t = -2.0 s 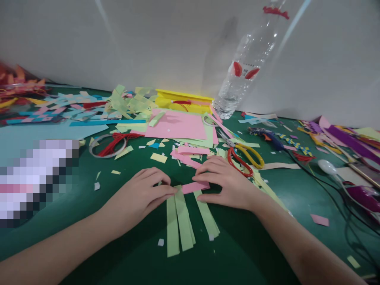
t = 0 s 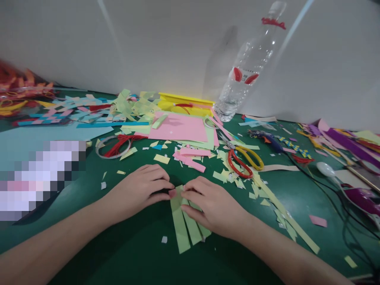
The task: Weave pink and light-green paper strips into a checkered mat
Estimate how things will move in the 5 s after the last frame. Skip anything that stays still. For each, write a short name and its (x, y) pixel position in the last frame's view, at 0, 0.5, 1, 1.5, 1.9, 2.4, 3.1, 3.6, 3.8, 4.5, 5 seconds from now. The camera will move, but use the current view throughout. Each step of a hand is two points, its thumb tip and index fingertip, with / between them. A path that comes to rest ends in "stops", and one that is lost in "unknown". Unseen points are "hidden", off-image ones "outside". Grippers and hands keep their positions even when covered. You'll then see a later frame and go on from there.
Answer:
light-green paper strip mat: (186, 222) (187, 226) (194, 219) (191, 225) (186, 218) (179, 220) (180, 209) stops
folded pink paper strip: (173, 193) (175, 192) (178, 190) (181, 189) (179, 189) (169, 191) (163, 182) (180, 183) stops
left hand: (170, 195)/(173, 191) (173, 190)/(176, 193) (172, 186)/(179, 181) (175, 192)/(174, 194) (176, 191)/(175, 185) (176, 194)/(172, 187) (166, 183)/(170, 182) (162, 186)/(171, 190) (163, 188)/(172, 189) (169, 191)/(175, 187) (171, 191)/(176, 187)
right hand: (181, 208)/(181, 200) (175, 208)/(179, 201) (185, 191)/(190, 203) (188, 185)/(186, 192) (185, 187)/(189, 197) (185, 189)/(187, 185) (186, 201)/(177, 188) (187, 202)/(178, 183) (185, 214)/(177, 192) (194, 187)/(187, 187) (192, 188)/(188, 191)

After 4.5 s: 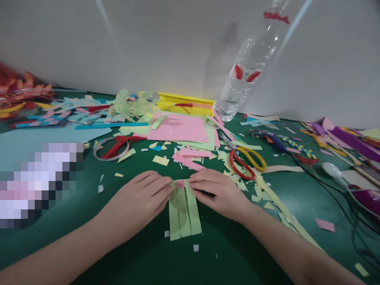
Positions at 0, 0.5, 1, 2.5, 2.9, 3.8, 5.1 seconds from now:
light-green paper strip mat: (183, 211) (182, 213) (183, 214) (186, 215) (185, 216) (184, 215) (183, 226)
folded pink paper strip: (180, 184) (180, 185) (179, 185) (179, 186) (181, 187) (180, 187) (162, 188)
left hand: (168, 195)/(174, 190) (170, 195)/(175, 190) (172, 203)/(179, 190) (178, 211)/(178, 195) (171, 200)/(178, 189) (164, 190)/(168, 189) (164, 187)/(166, 189)
right hand: (194, 191)/(187, 190) (192, 191)/(188, 194) (187, 198)/(186, 194) (188, 196)/(186, 186) (189, 196)/(187, 187) (189, 197)/(185, 187) (177, 218)/(171, 202)

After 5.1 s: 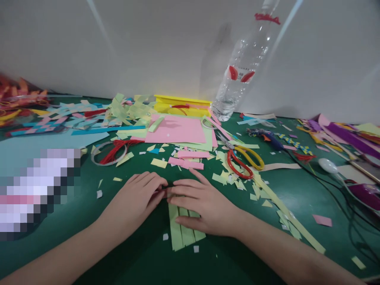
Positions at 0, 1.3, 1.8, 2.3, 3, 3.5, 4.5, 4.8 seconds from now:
light-green paper strip mat: (183, 228) (186, 218) (187, 218) (187, 218) (188, 221) (188, 220) (185, 212) (182, 209)
folded pink paper strip: (160, 191) (180, 190) (180, 189) (180, 189) (182, 188) (182, 188) (153, 188) (154, 188)
long folded pink paper strip: (192, 154) (192, 154) (192, 154) (192, 154) (192, 154) (192, 154) (197, 159) (202, 162)
left hand: (163, 190)/(165, 191) (170, 199)/(174, 195) (186, 222)/(177, 194) (181, 212)/(178, 195) (184, 223)/(185, 202) (187, 230)/(191, 203) (185, 217)/(187, 199) (181, 212)/(181, 194)
right hand: (176, 220)/(170, 204) (190, 203)/(186, 198) (187, 200)/(183, 189) (190, 209)/(184, 192) (192, 213)/(184, 191) (192, 215)/(185, 189) (202, 169)/(194, 157) (214, 164)/(207, 163)

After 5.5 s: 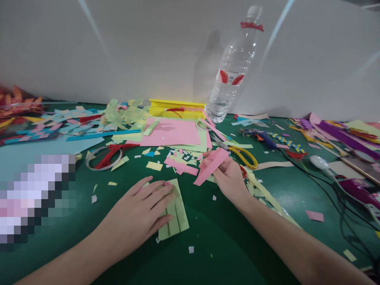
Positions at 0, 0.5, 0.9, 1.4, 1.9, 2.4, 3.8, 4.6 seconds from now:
light-green paper strip mat: (176, 211) (176, 202) (173, 196) (172, 216) (171, 210) (172, 210) (173, 213) (175, 213)
folded pink paper strip: (149, 190) (150, 189) (150, 191) (160, 187) (166, 185) (166, 186) (167, 187) (168, 188)
long folded pink paper strip: (211, 166) (199, 195) (198, 201) (191, 194) (198, 182) (198, 168) (200, 182) (199, 185)
left hand: (174, 213)/(177, 196) (171, 220)/(180, 216) (167, 223)/(187, 219) (159, 210)/(178, 201) (156, 190)/(163, 179) (161, 194)/(164, 186) (162, 195)/(164, 187) (161, 205)/(168, 192)
right hand: (204, 164)/(202, 155) (191, 189)/(192, 184) (187, 191)/(191, 178) (204, 174)/(190, 171) (206, 163)/(202, 163) (203, 164)/(202, 162) (194, 183)/(189, 185) (192, 185)/(187, 188)

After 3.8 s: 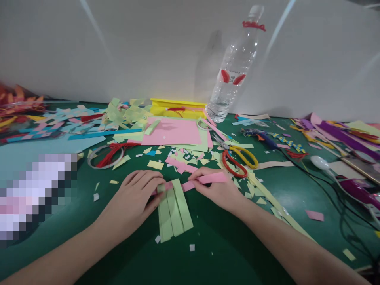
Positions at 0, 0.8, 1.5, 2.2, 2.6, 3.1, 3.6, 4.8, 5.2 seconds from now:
long folded pink paper strip: (201, 181) (200, 184) (199, 187) (197, 185) (192, 191) (191, 188) (180, 184) (185, 195) (185, 198)
left hand: (164, 193)/(165, 186) (163, 203)/(169, 190) (162, 199)/(169, 191) (160, 193)/(170, 190) (160, 193)/(170, 189) (159, 194)/(173, 190) (166, 205)/(176, 203) (156, 199)/(170, 206) (157, 200)/(169, 207)
right hand: (195, 182)/(190, 184) (193, 184)/(188, 187) (186, 190)/(184, 193) (193, 197)/(185, 190) (191, 207)/(184, 192) (189, 188)/(187, 191) (188, 186)/(183, 189) (194, 191)/(190, 194) (195, 193)/(192, 197)

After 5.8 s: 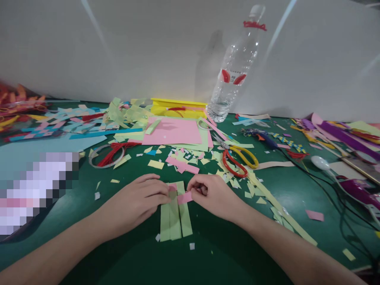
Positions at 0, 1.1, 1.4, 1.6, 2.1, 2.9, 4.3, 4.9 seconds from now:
long folded pink paper strip: (185, 198) (184, 199) (182, 199) (180, 198) (177, 198) (175, 198) (170, 194) (166, 196)
left hand: (155, 199)/(173, 204) (156, 196)/(169, 205) (159, 197)/(169, 201) (162, 196)/(170, 199) (165, 198)/(172, 191) (157, 199)/(172, 190) (165, 199)/(174, 186) (166, 200)/(174, 191)
right hand: (194, 192)/(190, 197) (185, 194)/(184, 196) (183, 196)/(184, 197) (182, 194)/(182, 196) (180, 194)/(179, 195) (189, 201)/(187, 189) (192, 199)/(187, 193) (188, 201)/(182, 197)

